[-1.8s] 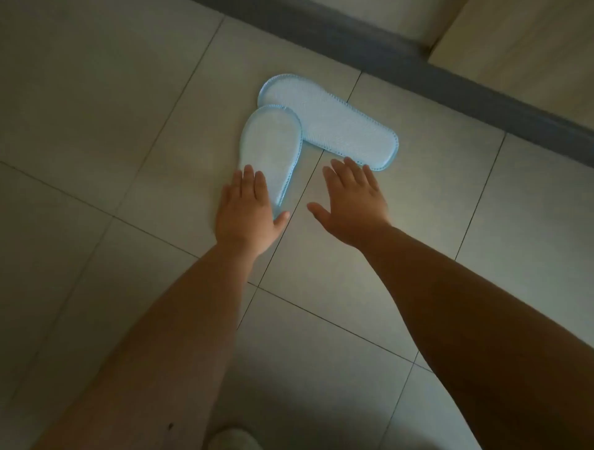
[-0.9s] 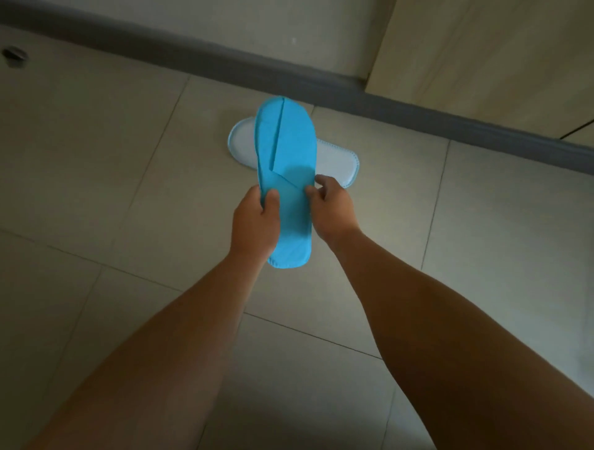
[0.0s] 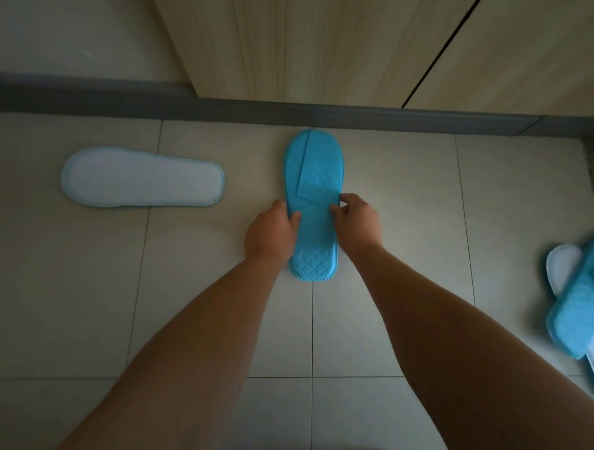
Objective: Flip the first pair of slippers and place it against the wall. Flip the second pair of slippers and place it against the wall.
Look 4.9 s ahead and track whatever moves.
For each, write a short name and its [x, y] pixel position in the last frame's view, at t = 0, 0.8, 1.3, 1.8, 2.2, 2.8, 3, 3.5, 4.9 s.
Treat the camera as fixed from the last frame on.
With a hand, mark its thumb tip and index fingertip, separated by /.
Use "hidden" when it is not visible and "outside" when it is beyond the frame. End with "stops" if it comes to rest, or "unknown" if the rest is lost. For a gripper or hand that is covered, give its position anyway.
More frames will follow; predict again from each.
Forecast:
blue slipper with white sole: [314, 205] [282, 196] [281, 196] [279, 189] stops
blue slipper with white sole: [142, 178] [142, 178] [142, 178] [142, 178] [142, 178] [142, 178] [123, 183] [95, 178] [347, 203]
left hand: [297, 209]/[282, 214] [263, 197]/[248, 201] [263, 200]/[247, 202] [214, 214]/[198, 202] [145, 234]/[122, 214] [114, 260]/[90, 244] [125, 251]/[95, 233] [130, 252]/[101, 235] [323, 193]/[315, 197]
right hand: [337, 203]/[340, 193] [303, 194]/[307, 187] [303, 191]/[308, 185] [250, 191]/[260, 166] [179, 204]/[187, 171] [138, 216]/[133, 179] [147, 208]/[138, 182] [138, 179]/[136, 178] [370, 198]/[370, 188]

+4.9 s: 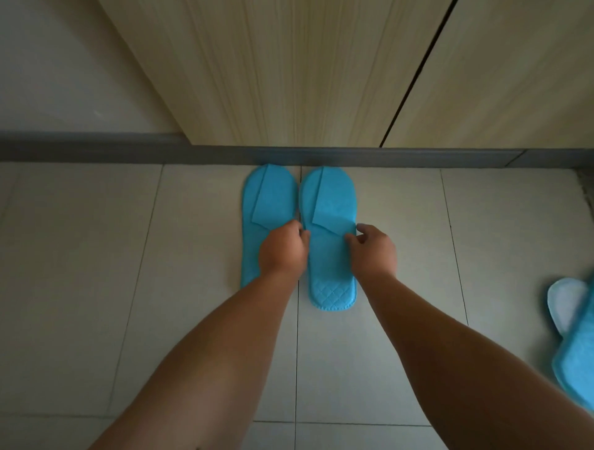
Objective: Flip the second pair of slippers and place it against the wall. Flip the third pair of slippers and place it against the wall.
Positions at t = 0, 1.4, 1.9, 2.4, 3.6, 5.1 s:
blue slipper with white sole: hidden outside outside outside [536, 268] [428, 236]
left hand: [306, 228]/[300, 232] [363, 241]/[355, 203] [510, 292]/[502, 256] [584, 329]/[569, 302] [516, 263]/[503, 251] [418, 244]/[405, 230]
right hand: [353, 232]/[354, 222] [384, 247]/[398, 213] [560, 308]/outside outside [556, 275]/[559, 263] [452, 231]/[457, 217]

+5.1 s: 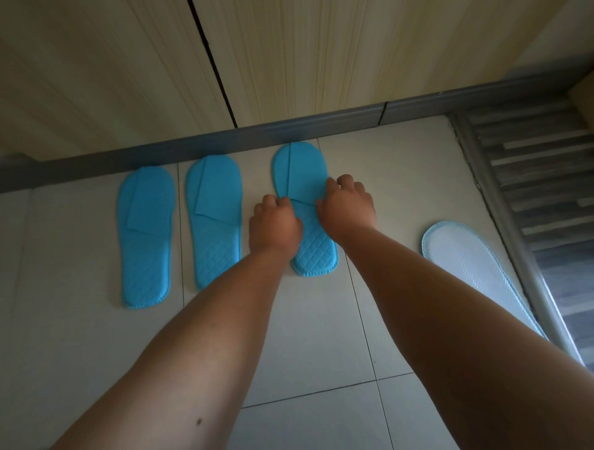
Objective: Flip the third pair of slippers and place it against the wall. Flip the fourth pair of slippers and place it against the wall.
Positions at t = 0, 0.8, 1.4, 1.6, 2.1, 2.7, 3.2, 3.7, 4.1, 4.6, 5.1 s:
blue slipper with white sole: [478, 276] [478, 276] [478, 276] [478, 286] [472, 240] [407, 212] [379, 198] [379, 194] stops
left hand: [294, 217]/[282, 206] [414, 271]/[408, 231] [442, 287]/[435, 254] [436, 288]/[430, 257] [454, 247]/[445, 208] [380, 189]/[371, 186] [360, 189]/[350, 180] [362, 184]/[350, 174] [363, 186]/[352, 178] [362, 186]/[353, 182] [342, 204]/[323, 178]
right hand: [322, 198]/[331, 183] [436, 286]/[461, 247] [472, 308]/[483, 280] [479, 307]/[482, 283] [492, 266]/[483, 263] [445, 196]/[444, 185] [404, 184]/[399, 179] [403, 181]/[400, 183] [405, 179]/[401, 182] [407, 178]/[403, 177] [359, 195]/[359, 168]

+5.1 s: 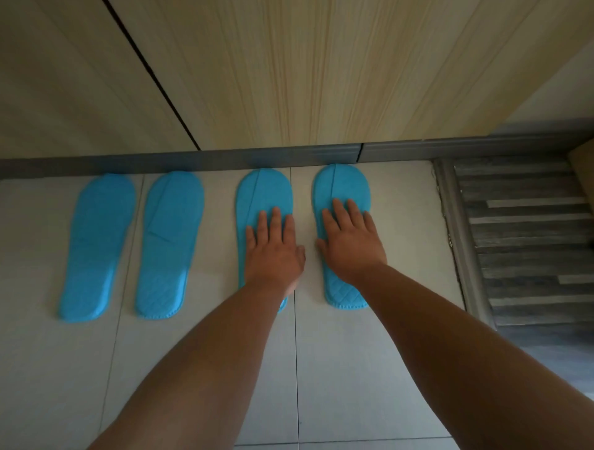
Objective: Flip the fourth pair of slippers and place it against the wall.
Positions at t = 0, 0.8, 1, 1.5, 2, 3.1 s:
left hand: [301, 243]/[286, 211] [307, 242]/[288, 210] [305, 239]/[286, 208] [234, 241]/[213, 210] [121, 259]/[101, 229] [117, 260]/[99, 233]
right hand: [320, 236]/[326, 206] [320, 234]/[329, 202] [312, 233]/[323, 199] [243, 235]/[256, 199] [162, 246]/[175, 209] [150, 252]/[167, 215]

